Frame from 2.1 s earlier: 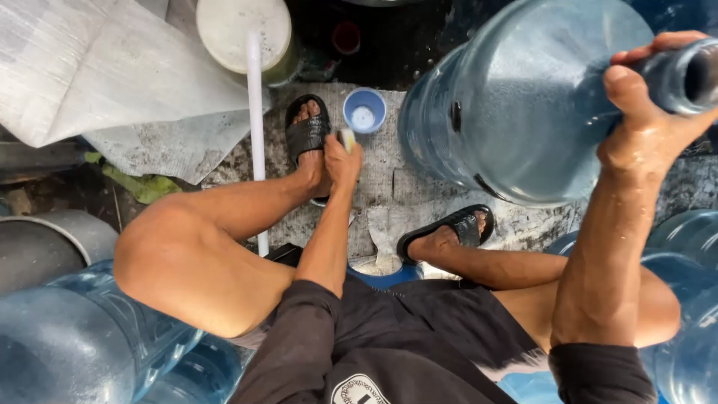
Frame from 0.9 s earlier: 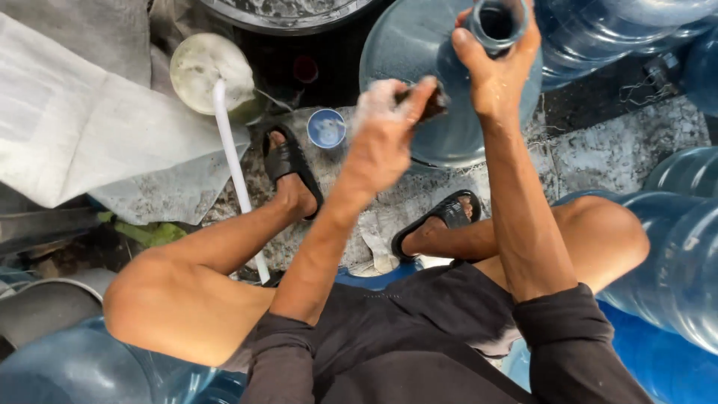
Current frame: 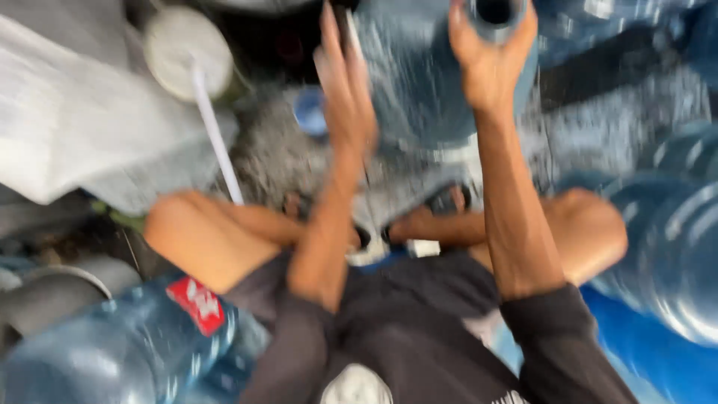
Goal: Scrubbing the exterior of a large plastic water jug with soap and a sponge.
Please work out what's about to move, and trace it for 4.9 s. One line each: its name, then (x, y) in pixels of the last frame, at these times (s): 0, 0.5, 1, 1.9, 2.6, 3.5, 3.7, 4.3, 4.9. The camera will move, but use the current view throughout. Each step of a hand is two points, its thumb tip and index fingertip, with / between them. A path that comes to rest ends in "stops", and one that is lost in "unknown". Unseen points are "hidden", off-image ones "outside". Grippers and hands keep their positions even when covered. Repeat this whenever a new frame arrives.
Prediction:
large blue plastic water jug: (428, 81) (434, 82) (422, 86) (427, 91) (420, 76) (390, 103) (405, 103) (407, 74) (401, 89)
sponge with dark scouring pad: (348, 31) (349, 90) (405, 128) (372, 149) (391, 155) (400, 165) (376, 134) (371, 146) (366, 174)
left hand: (366, 70)/(340, 39) (371, 105)/(339, 75) (406, 116)/(400, 77) (374, 136)/(346, 100) (398, 159)/(369, 128) (366, 145)/(396, 130) (367, 140)/(384, 108) (369, 142)/(375, 131) (358, 166)/(345, 148)

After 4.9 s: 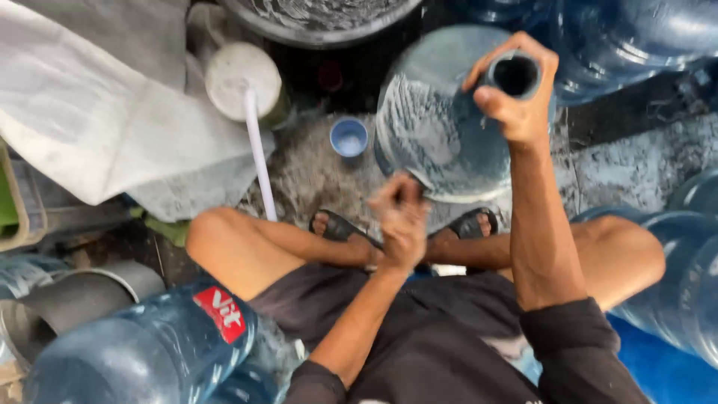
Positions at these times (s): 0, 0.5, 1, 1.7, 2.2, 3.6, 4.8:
large blue plastic water jug: (460, 112) (456, 125) (460, 125) (458, 136) (464, 132) stops
sponge with dark scouring pad: (406, 191) (381, 150) (399, 188) (382, 175) (390, 175) (391, 91) (378, 119)
left hand: (400, 182)/(387, 165) (396, 172)/(390, 150) (401, 185)/(392, 167) (387, 169)/(368, 147) (400, 168)/(367, 147) (398, 96)/(401, 73) (390, 123)/(384, 99)
right hand: (472, 90)/(480, 73) (455, 80)/(504, 64) (460, 106)/(477, 92) (466, 111)/(485, 93) (471, 102)/(485, 88) (459, 101)/(497, 73) (472, 109)/(479, 93)

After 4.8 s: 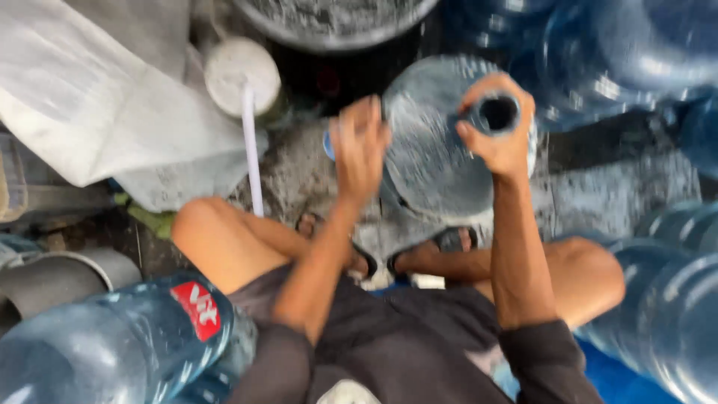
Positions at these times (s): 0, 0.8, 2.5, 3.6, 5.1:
large blue plastic water jug: (453, 137) (431, 143) (454, 136) (454, 147) (455, 137)
sponge with dark scouring pad: (372, 117) (384, 186) (436, 187) (410, 179) (384, 159)
left hand: (384, 121)/(380, 97) (399, 189)/(382, 173) (432, 173)/(443, 155) (413, 176)/(420, 150) (392, 166)/(376, 150)
right hand: (460, 112)/(468, 99) (469, 115)/(478, 99) (466, 123)/(472, 104) (461, 102)/(486, 101) (474, 120)/(488, 105)

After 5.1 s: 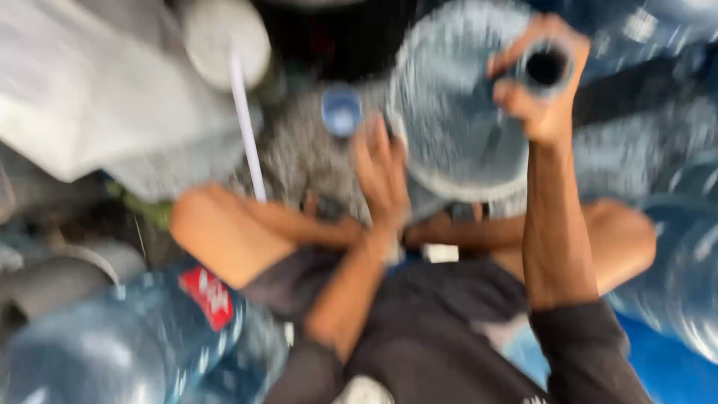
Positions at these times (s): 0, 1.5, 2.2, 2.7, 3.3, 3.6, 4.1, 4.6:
large blue plastic water jug: (469, 101) (490, 103) (478, 112) (486, 88) (475, 92) (455, 100) (459, 110) (469, 121)
sponge with dark scouring pad: (388, 132) (419, 63) (444, 182) (413, 49) (386, 83) (391, 43) (391, 142) (379, 131)
left hand: (397, 139)/(379, 122) (450, 99)/(448, 95) (430, 178)/(446, 153) (431, 82)/(427, 56) (394, 79)/(378, 46) (400, 47)/(384, 3) (398, 122)/(359, 95) (401, 129)/(357, 105)
right hand: (492, 80)/(506, 61) (482, 101)/(495, 77) (492, 68)/(505, 66) (484, 82)/(495, 64) (492, 73)/(503, 54) (483, 79)/(496, 60) (490, 75)/(506, 59) (502, 67)/(520, 60)

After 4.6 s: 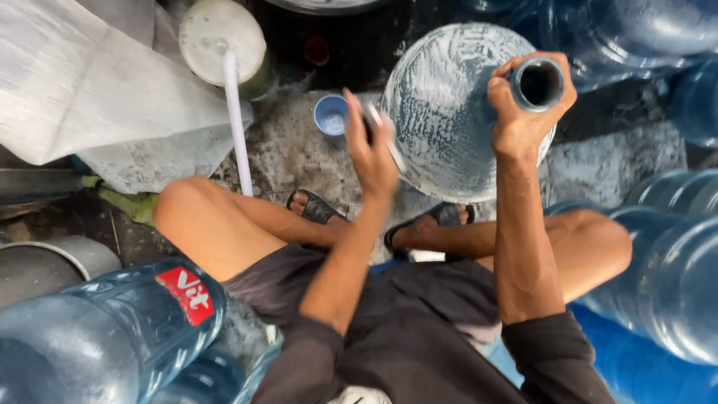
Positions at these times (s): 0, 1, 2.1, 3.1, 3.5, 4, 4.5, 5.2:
large blue plastic water jug: (464, 112) (471, 115) (424, 108) (432, 121) (425, 121) (435, 117) stops
sponge with dark scouring pad: (372, 121) (389, 110) (248, 35) (368, 78) (345, 77) (280, 65) (232, 26) (412, 57)
left hand: (395, 120)/(352, 94) (380, 88)/(369, 53) (247, 30)/(240, 4) (377, 81)/(383, 48) (361, 91)/(352, 63) (275, 55)/(269, 51) (252, 32)/(224, 8) (416, 92)/(412, 44)
right hand: (498, 60)/(516, 54) (534, 65)/(557, 65) (575, 108)/(576, 109) (575, 143)/(582, 138) (565, 148)/(571, 134) (589, 146)/(592, 151) (591, 127)/(600, 120) (575, 149)/(584, 143)

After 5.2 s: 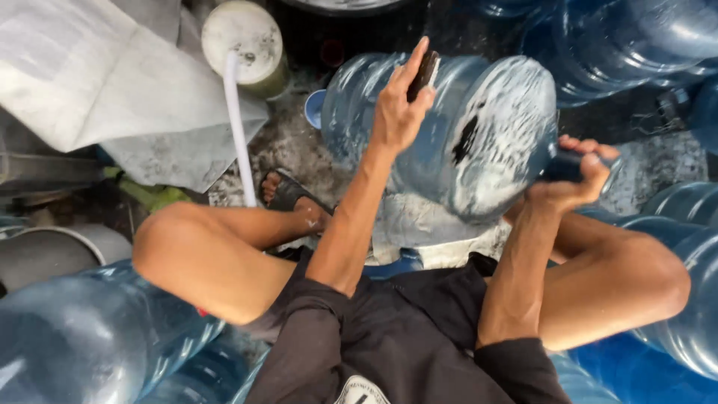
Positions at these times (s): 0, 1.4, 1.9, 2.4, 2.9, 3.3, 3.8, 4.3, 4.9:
large blue plastic water jug: (449, 132) (434, 143) (436, 134) (434, 134) (428, 140) (425, 135) (418, 125) (431, 145) (431, 129)
sponge with dark scouring pad: (424, 74) (410, 86) (411, 149) (411, 142) (412, 119) (420, 111) (408, 49) (405, 98) (404, 169)
left hand: (427, 106)/(424, 62) (419, 107)/(407, 73) (417, 138)/(405, 102) (422, 144)/(410, 103) (428, 125)/(417, 91) (437, 120)/(433, 85) (428, 53)/(426, 23) (421, 96)/(415, 67) (415, 178)/(399, 156)
right hand: (585, 166)/(594, 160) (567, 158)/(573, 149) (590, 124)/(594, 115) (585, 142)/(584, 137) (564, 160)/(569, 146) (564, 151)/(571, 142) (571, 148)/(576, 140) (583, 150)/(582, 146) (568, 150)/(561, 158)

